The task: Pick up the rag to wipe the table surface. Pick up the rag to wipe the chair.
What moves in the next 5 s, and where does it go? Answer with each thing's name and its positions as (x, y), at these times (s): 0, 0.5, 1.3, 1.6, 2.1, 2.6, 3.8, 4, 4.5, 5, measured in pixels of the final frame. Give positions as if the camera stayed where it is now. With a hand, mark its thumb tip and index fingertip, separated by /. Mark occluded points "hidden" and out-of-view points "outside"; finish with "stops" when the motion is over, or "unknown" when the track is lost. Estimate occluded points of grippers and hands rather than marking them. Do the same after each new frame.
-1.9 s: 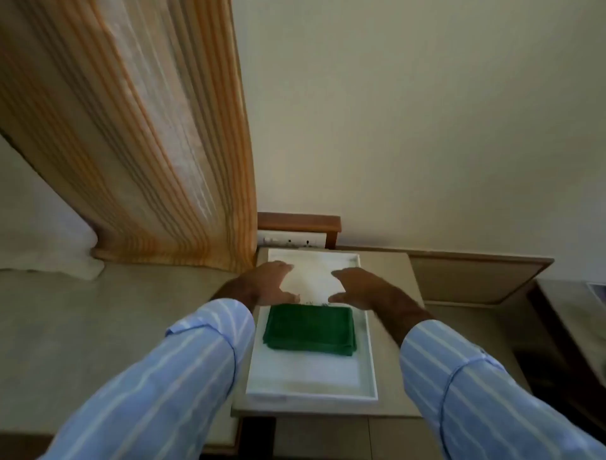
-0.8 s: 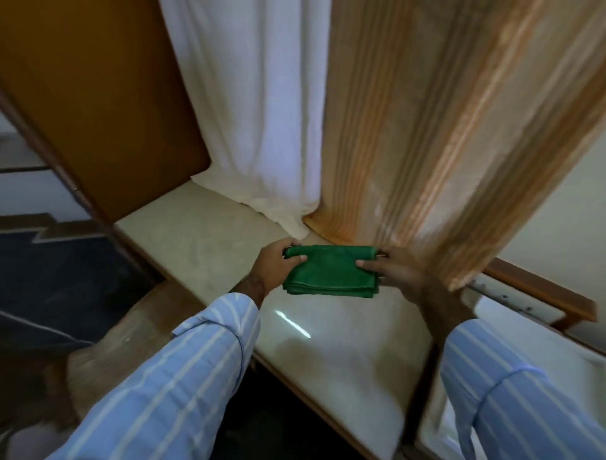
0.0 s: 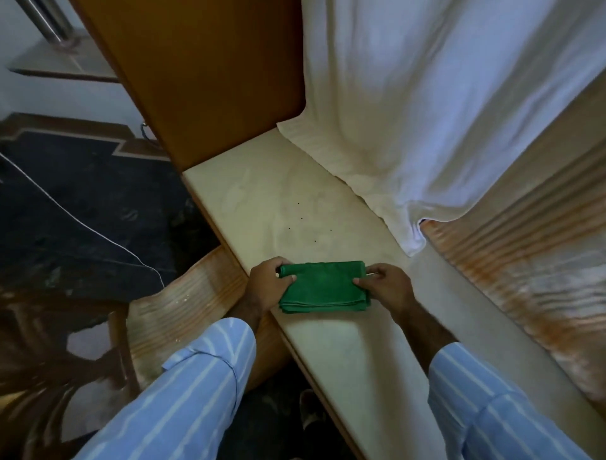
folded green rag: (323, 286) (319, 265) (292, 187) (290, 248) (314, 214) (323, 215) (288, 216) (290, 217) (246, 235) (183, 314)
left hand: (293, 279)/(294, 271) (334, 285)/(329, 264) (315, 198)/(299, 189) (305, 273)/(298, 253) (333, 234)/(323, 217) (343, 234)/(333, 218) (304, 232)/(297, 218) (270, 215)/(266, 198) (232, 238)/(225, 236) (158, 317)/(159, 310)
right hand: (354, 282)/(363, 275) (366, 267)/(367, 256) (366, 266)/(369, 247) (366, 266)/(369, 246) (365, 265)/(370, 246) (362, 265)/(371, 245) (329, 233)/(338, 225) (310, 217)/(318, 223) (264, 232)/(260, 225) (199, 303)/(203, 301)

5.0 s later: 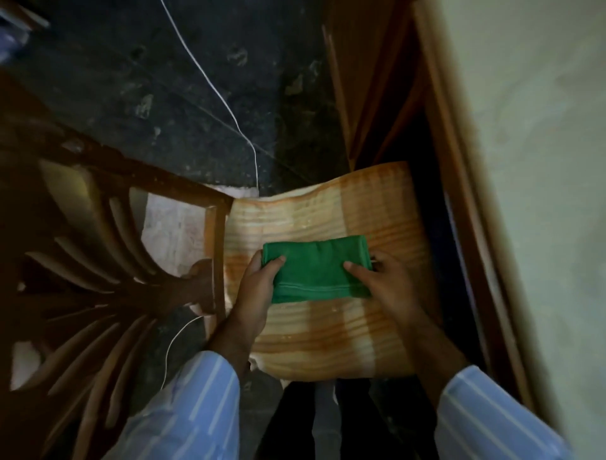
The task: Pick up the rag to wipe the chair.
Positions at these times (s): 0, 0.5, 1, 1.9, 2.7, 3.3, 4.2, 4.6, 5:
folded green rag: (316, 269) (302, 213) (305, 209) (297, 304) (344, 341) (292, 227) (305, 277) (279, 276) (121, 227)
left hand: (281, 257)/(283, 246) (281, 214)/(266, 191) (298, 223)/(309, 204) (277, 327)/(279, 313) (336, 364)/(346, 353) (290, 247)/(290, 234) (284, 277)/(278, 278) (250, 263)/(240, 267) (24, 222)/outside
right hand: (346, 265)/(349, 262) (342, 208)/(345, 206) (352, 222)/(353, 201) (356, 229)/(361, 205) (370, 235)/(373, 212) (371, 235)/(373, 213) (316, 254)/(329, 252) (305, 265)/(304, 261) (179, 220)/(175, 209)

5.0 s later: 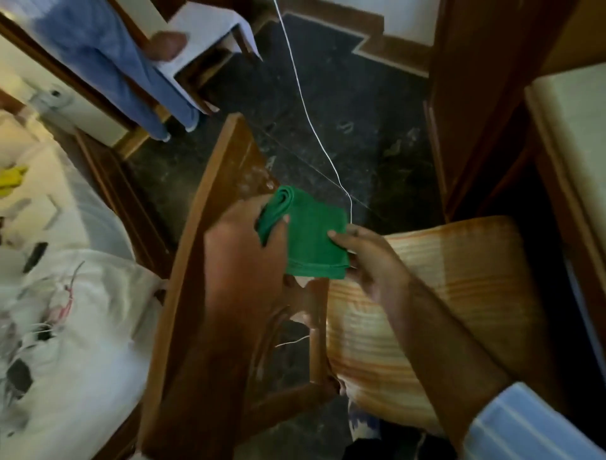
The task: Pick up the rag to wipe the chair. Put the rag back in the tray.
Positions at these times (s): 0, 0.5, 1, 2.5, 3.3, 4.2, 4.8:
folded green rag: (305, 232) (221, 230) (252, 172) (250, 179) (243, 185) outside hidden
left hand: (283, 217)/(274, 196) (207, 234)/(177, 185) (232, 208)/(208, 165) (237, 193)/(211, 153) (207, 171)/(207, 156) outside unknown
right hand: (328, 236)/(324, 229) (210, 269)/(222, 222) (242, 199)/(258, 167) (225, 214)/(234, 193) (258, 209)/(278, 194) unknown

